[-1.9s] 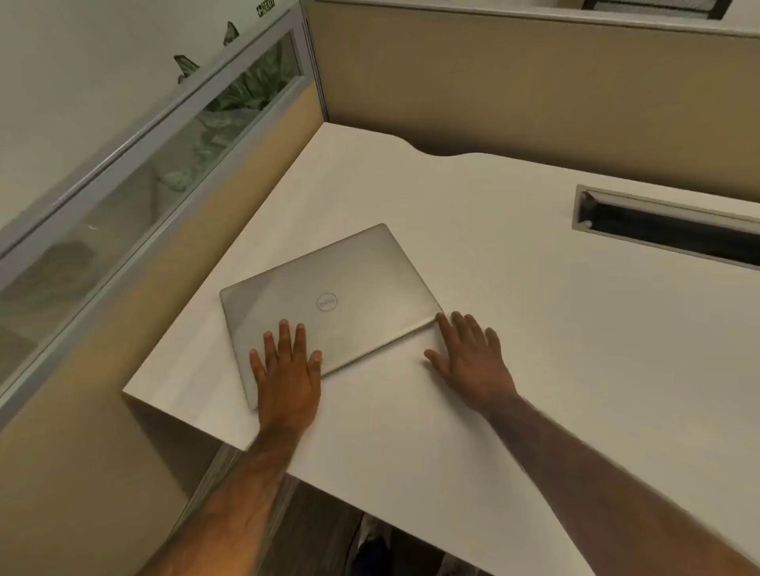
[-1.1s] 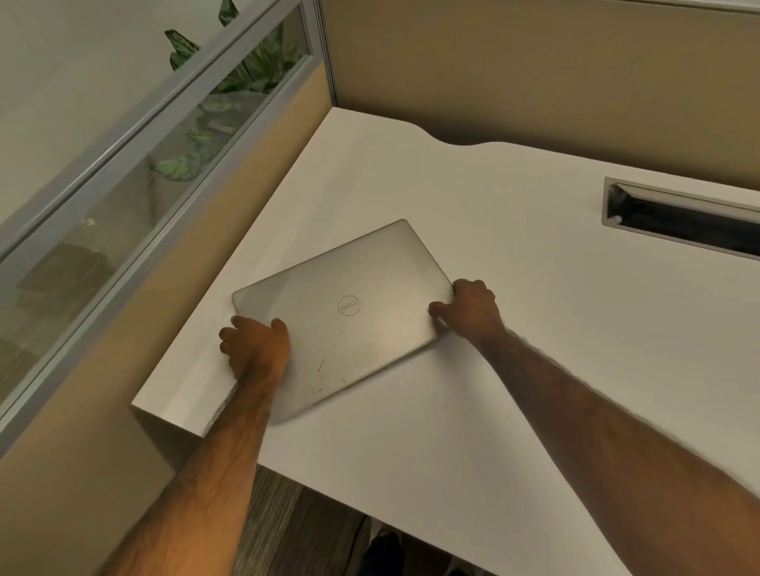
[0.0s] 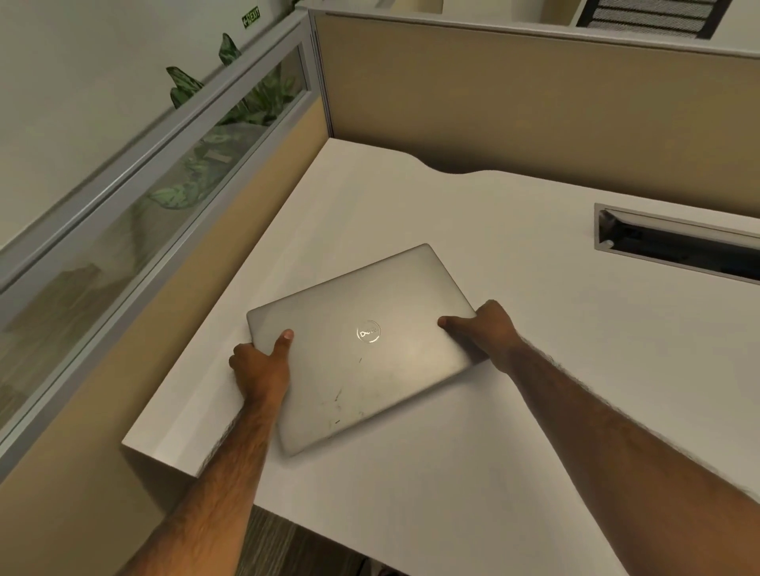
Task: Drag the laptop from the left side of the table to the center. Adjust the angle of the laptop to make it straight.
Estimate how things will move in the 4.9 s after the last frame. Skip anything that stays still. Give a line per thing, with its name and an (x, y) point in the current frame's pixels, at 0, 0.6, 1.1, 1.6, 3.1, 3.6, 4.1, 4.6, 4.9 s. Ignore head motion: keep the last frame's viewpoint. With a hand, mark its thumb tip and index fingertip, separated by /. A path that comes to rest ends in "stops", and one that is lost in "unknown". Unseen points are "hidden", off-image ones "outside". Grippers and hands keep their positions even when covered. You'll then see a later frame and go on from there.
silver Dell laptop: (367, 335) (441, 347) (580, 379) (697, 406) (690, 390) (693, 393) stops
left hand: (291, 331)/(260, 351) (359, 324)/(329, 334) (482, 338)/(443, 346) (584, 363)/(540, 371) (587, 364)/(544, 373) (583, 367)/(537, 366) (630, 337)/(615, 309) (651, 336)/(620, 311) (646, 339)/(613, 315)
right hand: (438, 320)/(471, 319) (519, 345)/(553, 350) (665, 390)/(695, 397) outside outside outside outside (756, 461)/(751, 469) (749, 464)/(758, 479)

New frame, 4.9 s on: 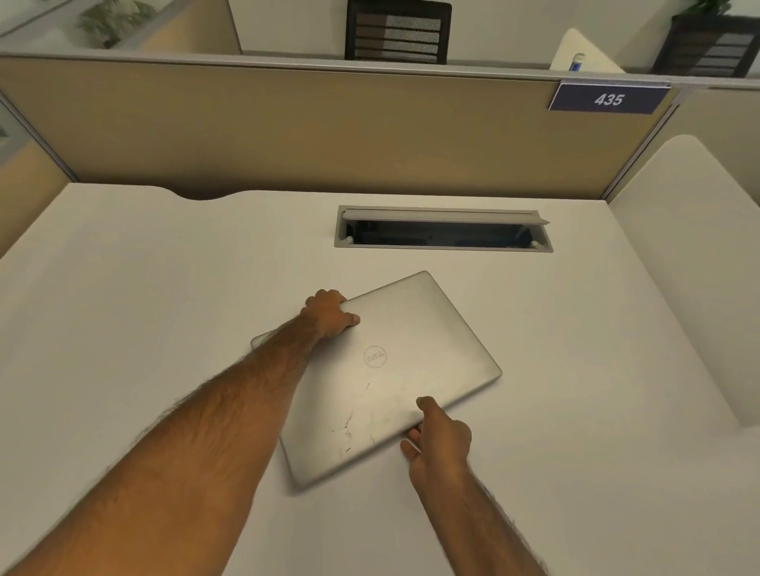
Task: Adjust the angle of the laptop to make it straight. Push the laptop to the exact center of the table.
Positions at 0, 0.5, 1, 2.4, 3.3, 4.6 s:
silver Dell laptop: (375, 359) (369, 363) (375, 358) (390, 361) (391, 362) (371, 361)
left hand: (358, 318)/(341, 303) (344, 321)/(324, 308) (329, 341)/(317, 335) (338, 367)/(320, 369) (376, 303)/(360, 272) (355, 297)/(327, 279)
right hand: (414, 406)/(419, 416) (405, 408)/(416, 415) (434, 368)/(444, 374) (444, 346)/(449, 347) (431, 471)/(425, 478) (423, 449)/(421, 459)

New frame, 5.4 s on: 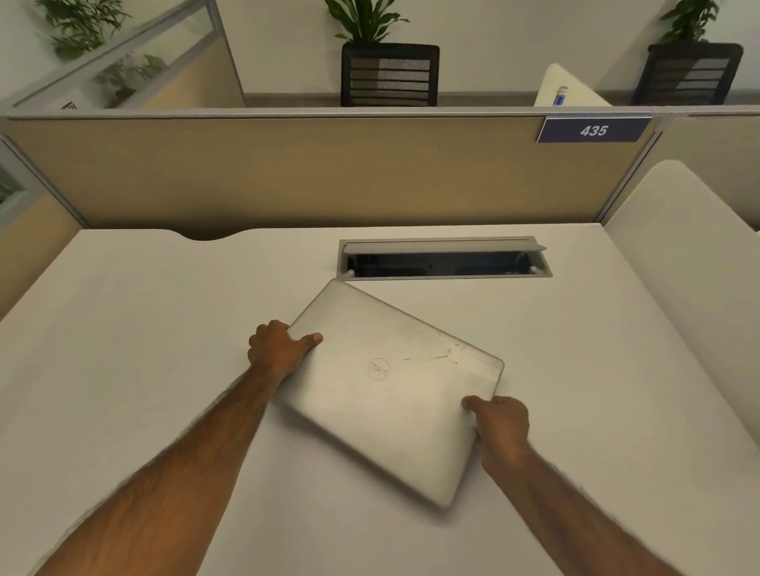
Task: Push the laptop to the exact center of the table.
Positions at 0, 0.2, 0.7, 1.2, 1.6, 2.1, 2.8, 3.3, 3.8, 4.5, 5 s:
silver Dell laptop: (379, 372) (386, 371) (406, 374) (411, 374) stops
left hand: (322, 335)/(287, 333) (318, 346)/(282, 347) (330, 376)/(295, 378) (337, 382)/(302, 385) (338, 384)/(306, 390) (336, 387)/(308, 386) (338, 392)/(310, 382) (339, 396)/(312, 386) (347, 400)/(312, 379) (372, 442)/(343, 406) (372, 471)/(338, 408)
right hand: (463, 405)/(466, 405) (467, 379)/(475, 389) (474, 348)/(490, 366) (478, 346)/(498, 363) (480, 346)/(500, 360) (490, 371)/(507, 384) (489, 373)/(503, 377) (491, 374)/(506, 375) (494, 383)/(516, 377) (458, 447)/(473, 421) (446, 469)/(471, 420)

